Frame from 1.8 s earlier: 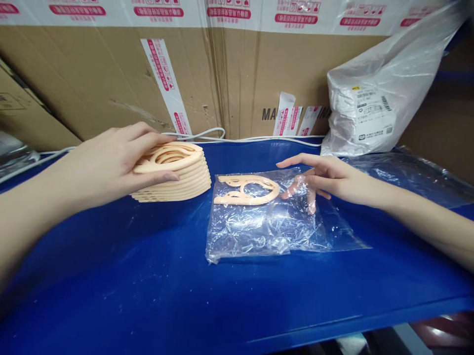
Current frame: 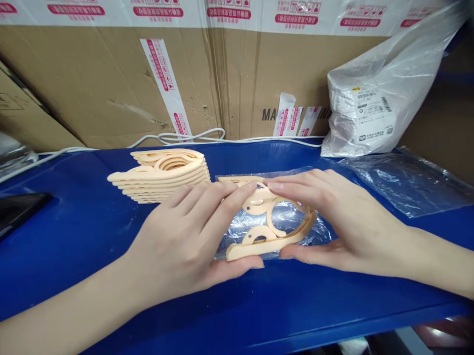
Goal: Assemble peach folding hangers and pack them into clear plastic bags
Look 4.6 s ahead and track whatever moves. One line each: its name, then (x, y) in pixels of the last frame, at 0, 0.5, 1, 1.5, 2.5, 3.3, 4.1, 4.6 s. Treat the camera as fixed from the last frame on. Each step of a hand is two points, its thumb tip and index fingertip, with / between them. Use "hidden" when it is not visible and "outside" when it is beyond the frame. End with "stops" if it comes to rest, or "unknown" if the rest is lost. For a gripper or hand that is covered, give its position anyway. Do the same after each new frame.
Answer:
peach folding hanger: (270, 219) (330, 157) (339, 197) (317, 206) (273, 227) (271, 226) (252, 229) (247, 228)
left hand: (262, 257)/(250, 189) (236, 221)/(244, 215) (238, 229)/(249, 212) (237, 231)/(250, 209) (252, 256)/(252, 207) (248, 257)/(249, 206) (245, 248)/(249, 207) (237, 236)/(237, 180)
right hand: (282, 255)/(263, 192) (328, 173)/(316, 130) (343, 205)/(310, 174) unknown

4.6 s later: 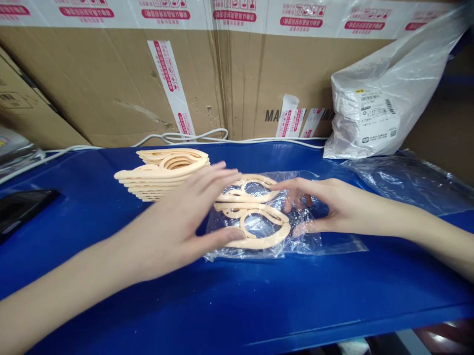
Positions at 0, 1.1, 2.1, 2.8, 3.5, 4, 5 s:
peach folding hanger: (166, 164) (168, 157) (270, 232) (273, 230) (270, 231) (277, 238) (321, 181)
left hand: (243, 233)/(242, 178) (171, 163)/(165, 131) (266, 258)/(263, 196) (268, 270)/(258, 190) (266, 264)/(259, 195) (280, 274)/(266, 199) (261, 239)/(260, 179)
right hand: (295, 231)/(269, 190) (304, 194)/(285, 171) (295, 222)/(298, 211) (302, 222)/(292, 193) (297, 245)/(281, 195) (292, 283)/(266, 210) (320, 197)/(305, 143)

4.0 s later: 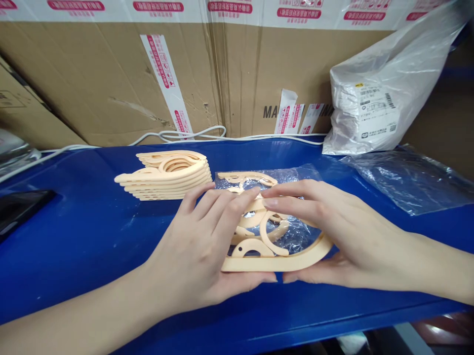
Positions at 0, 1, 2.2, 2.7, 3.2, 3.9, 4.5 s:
clear plastic bag: (290, 225) (290, 225) (282, 216) (273, 214) (275, 214) (268, 215) (292, 235)
peach folding hanger: (258, 225) (258, 225) (251, 220) (248, 219) (248, 219) (248, 220) (280, 242)
peach folding hanger: (273, 237) (317, 178) hidden (287, 191) (287, 191) (256, 189) (258, 202)
left hand: (275, 272)/(261, 198) (257, 238)/(254, 177) (253, 252)/(281, 236) (247, 256)/(274, 235) (231, 259)/(283, 250) (220, 268)/(286, 253) (259, 284)/(300, 265)
right hand: (287, 282)/(260, 209) (317, 194)/(301, 139) unknown

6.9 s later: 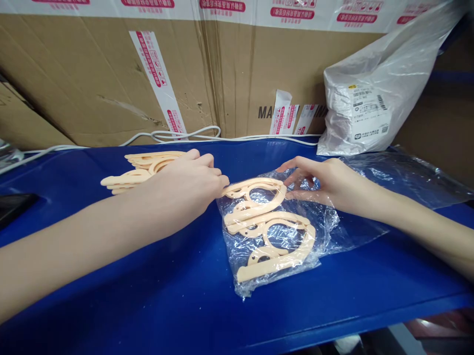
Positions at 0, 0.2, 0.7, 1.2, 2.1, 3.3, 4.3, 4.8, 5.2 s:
clear plastic bag: (290, 227) (290, 227) (286, 220) (284, 219) (265, 201) stops
peach folding hanger: (273, 247) (273, 247) (273, 247) (273, 247) (245, 213) (245, 214) (254, 219) stops
peach folding hanger: (254, 201) (254, 200) (252, 196) (254, 189) (240, 177) (240, 178) (241, 180) stops
left hand: (213, 191)/(215, 199) (212, 187)/(212, 197) (215, 178)/(223, 185) unknown
right hand: (284, 197)/(279, 175) (284, 196)/(278, 175) (284, 194)/(280, 175) (284, 191)/(278, 172) (285, 205)/(269, 166) (280, 192)/(265, 174) (273, 188)/(261, 172) (275, 186)/(264, 168) (273, 188)/(265, 164)

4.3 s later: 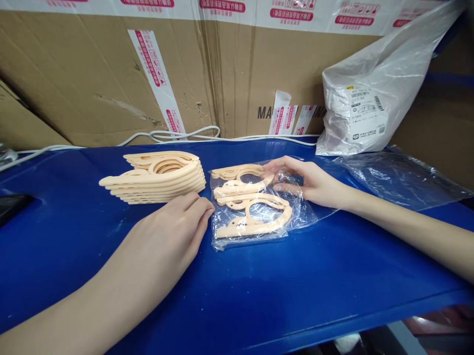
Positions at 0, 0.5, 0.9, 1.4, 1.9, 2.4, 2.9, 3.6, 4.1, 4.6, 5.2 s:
left hand: (210, 209)/(213, 217) (205, 208)/(205, 211) (210, 212)/(208, 212) (211, 213)/(213, 206) (211, 213)/(211, 197) (211, 214)/(210, 203) (213, 214)/(212, 198) (214, 214)/(212, 202) (206, 214)/(200, 223) (148, 167)/(161, 137) (135, 160)/(148, 143)
right hand: (275, 188)/(263, 171) (277, 186)/(266, 168) (275, 188)/(267, 163) (276, 191)/(272, 166) (275, 191)/(269, 163) (274, 190)/(267, 163) (275, 190)/(270, 165) (275, 185)/(269, 165) (278, 198)/(267, 161) (323, 235)/(284, 162) (311, 212)/(285, 152)

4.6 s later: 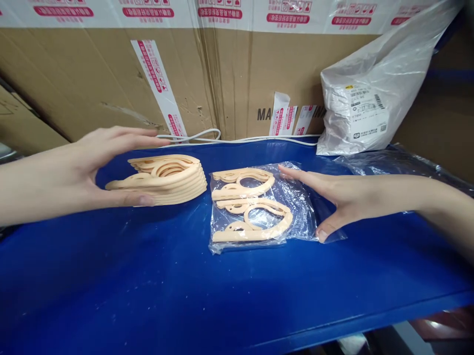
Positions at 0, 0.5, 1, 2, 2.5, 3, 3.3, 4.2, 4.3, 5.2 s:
peach folding hanger: (158, 172) (159, 171) (166, 176) (176, 191) (181, 201) (231, 229) (252, 219) (252, 211) (251, 211) (247, 208)
left hand: (149, 171)/(162, 142) (138, 165)/(150, 148) (147, 164)/(152, 144) (176, 194)/(171, 188) (175, 203)/(174, 193) (236, 204)/(230, 194) (228, 202)/(241, 176) (250, 222)/(246, 227) (250, 225)/(247, 217) (248, 212)/(238, 206)
right hand: (321, 235)/(282, 163) (308, 212)/(282, 154) (308, 224)/(266, 173) (312, 200)/(280, 165) (306, 176)/(290, 157) (264, 221)/(262, 201) (273, 204)/(296, 208) (278, 210)/(291, 212) (276, 211)/(293, 213) (261, 255)/(250, 174)

